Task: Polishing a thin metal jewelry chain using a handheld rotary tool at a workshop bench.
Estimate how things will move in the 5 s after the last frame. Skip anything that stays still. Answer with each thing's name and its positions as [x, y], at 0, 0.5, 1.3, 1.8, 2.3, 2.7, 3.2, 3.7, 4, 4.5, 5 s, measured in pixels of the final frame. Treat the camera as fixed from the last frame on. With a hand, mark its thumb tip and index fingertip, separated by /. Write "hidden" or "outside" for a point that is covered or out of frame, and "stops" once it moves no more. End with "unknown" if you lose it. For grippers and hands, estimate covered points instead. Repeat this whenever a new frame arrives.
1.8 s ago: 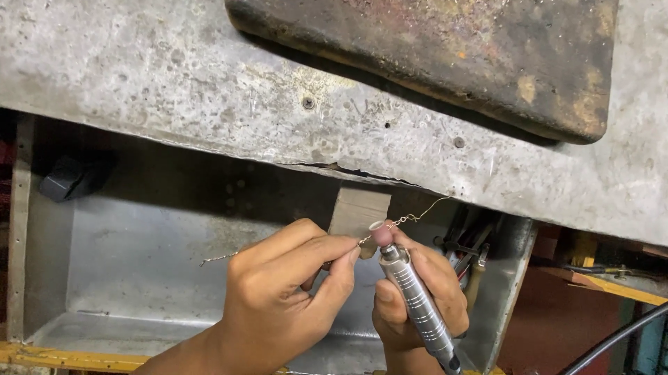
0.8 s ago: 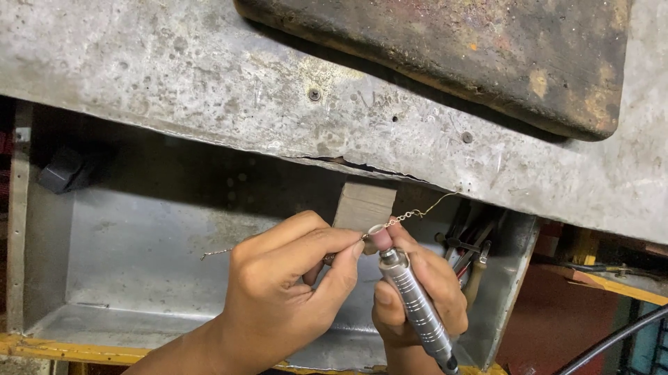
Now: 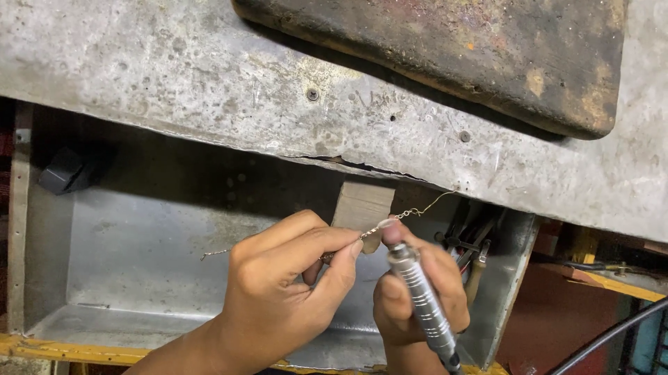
thin metal jewelry chain: [363, 235] [361, 236] [359, 235] [358, 235] [359, 235] [358, 236] [356, 235] [356, 235] [356, 235] [359, 233] [310, 219]
silver rotary tool handpiece: [422, 298] [410, 302] [412, 300] [406, 303] [414, 298] [412, 301] [402, 304] [404, 304] [402, 304] [403, 305] [478, 332]
left hand: [351, 239]/[361, 243] [350, 240]/[363, 243] [352, 241]/[366, 244] [351, 239]/[368, 244] [351, 239]/[362, 243] [349, 243]/[360, 245] [350, 242]/[367, 246] [350, 241]/[364, 247] [352, 240]/[369, 246] [350, 240]/[357, 249] [304, 226]/[308, 220]
right hand: [392, 279]/[421, 259] [383, 295]/[408, 264] [385, 287]/[412, 256] [376, 295]/[404, 265] [385, 286]/[418, 255] [384, 287]/[413, 257] [374, 297]/[400, 263] [376, 292]/[403, 264] [374, 294]/[399, 265] [368, 293]/[395, 257] [433, 309]/[458, 272]

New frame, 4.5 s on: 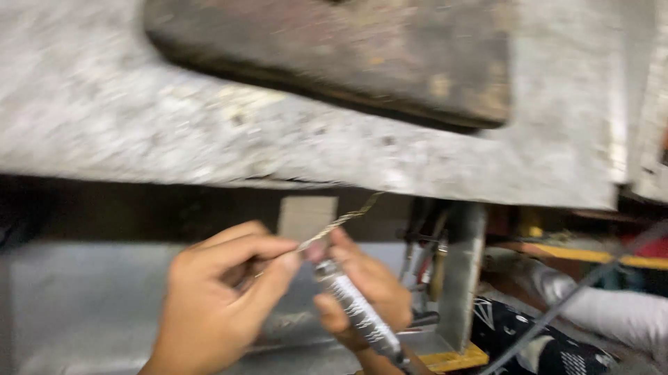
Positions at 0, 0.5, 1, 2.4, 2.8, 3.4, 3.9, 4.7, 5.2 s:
thin metal jewelry chain: [303, 247] [265, 239] [294, 237] [304, 239] stops
silver rotary tool handpiece: [357, 308] [414, 320] [406, 321] [361, 302] [352, 306] [354, 304] [367, 291] [363, 297] [352, 301]
left hand: [295, 255]/[303, 262] [260, 247]/[264, 241] [286, 242]/[287, 237] [300, 246]/[313, 249] [299, 248]/[316, 244] [303, 249]/[316, 244] [299, 250]/[310, 246] stops
right hand: [322, 303]/[345, 264] [368, 308]/[389, 269] [375, 320]/[380, 262] [330, 289]/[358, 255] [326, 297]/[350, 262] [329, 294]/[353, 262] [340, 279]/[369, 248] [334, 285]/[366, 254] [328, 290]/[354, 263]

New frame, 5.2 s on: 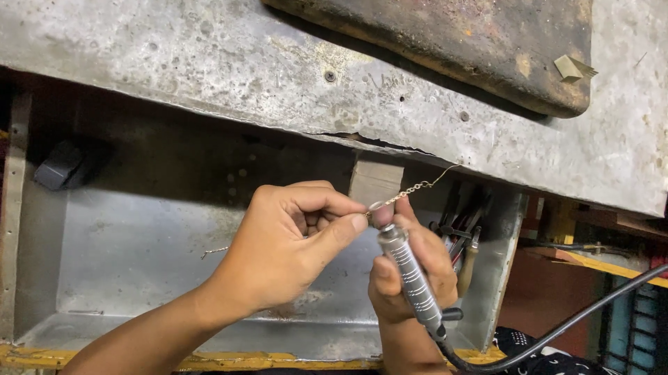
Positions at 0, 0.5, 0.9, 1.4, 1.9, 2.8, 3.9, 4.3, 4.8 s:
silver rotary tool handpiece: [410, 275] [407, 277] [422, 277] [413, 279] [413, 280] [424, 270] [410, 275] stops
right hand: [387, 262]/[414, 238] [383, 267]/[409, 239] [398, 266]/[425, 237] [387, 266]/[414, 240] [386, 266]/[415, 239] [398, 254]/[427, 232] [384, 261]/[413, 238] [379, 262]/[413, 240] [380, 266]/[409, 242]

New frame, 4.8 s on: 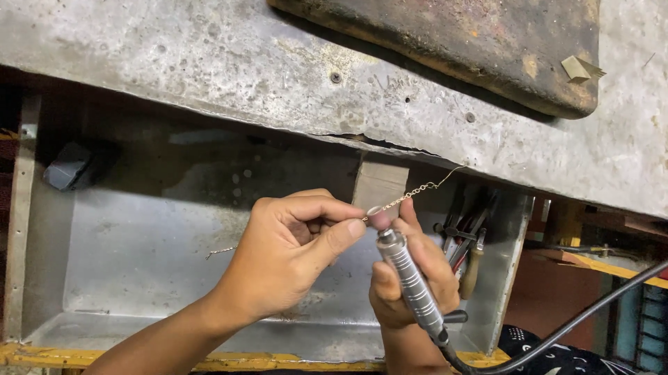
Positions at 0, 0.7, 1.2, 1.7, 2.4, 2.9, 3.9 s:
left hand: [362, 226]/[371, 220] [358, 229]/[363, 232] [356, 229]/[365, 228] [356, 232]/[364, 229] [354, 232]/[362, 233] [353, 232]/[362, 234] [351, 236]/[358, 238]
right hand: [384, 268]/[414, 244] [391, 262]/[426, 238] [377, 274]/[404, 248] [374, 274]/[401, 248] [376, 273]/[401, 250] [375, 276]/[400, 251] [381, 271]/[410, 247]

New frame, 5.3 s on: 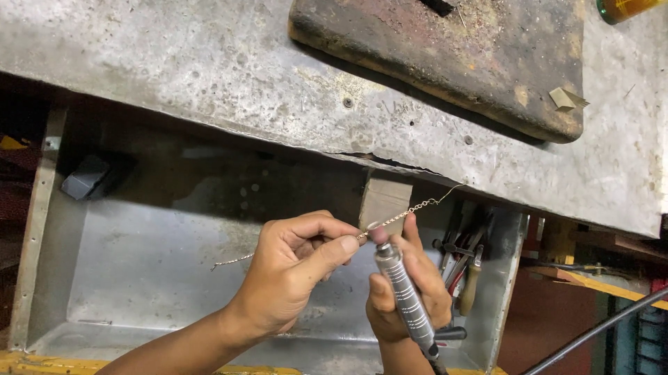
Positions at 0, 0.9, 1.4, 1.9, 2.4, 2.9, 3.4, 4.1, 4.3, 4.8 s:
right hand: [380, 279]/[408, 258] [372, 285]/[398, 268] [381, 278]/[414, 260] [383, 283]/[413, 260] [386, 282]/[403, 235] [382, 284]/[410, 261] [378, 291]/[406, 267] [371, 293]/[397, 271] [373, 293]/[399, 273] [386, 279]/[418, 258]

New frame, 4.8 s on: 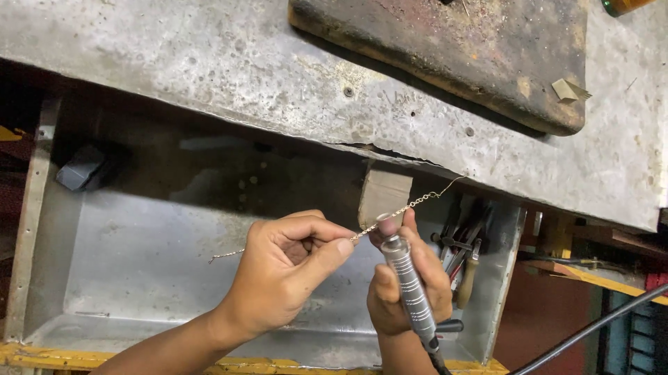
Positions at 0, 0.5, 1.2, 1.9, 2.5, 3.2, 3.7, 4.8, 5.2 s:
silver rotary tool handpiece: [410, 288] [400, 293] [403, 297] [402, 296] [394, 295] [409, 300] [400, 306] [405, 298] [409, 297]
right hand: [386, 271]/[417, 250] [369, 279]/[401, 261] [380, 290]/[407, 264] [379, 287]/[406, 261] [368, 291]/[393, 265] [386, 290]/[412, 266] [379, 305]/[400, 273] [380, 295]/[409, 266] [387, 275]/[386, 254]

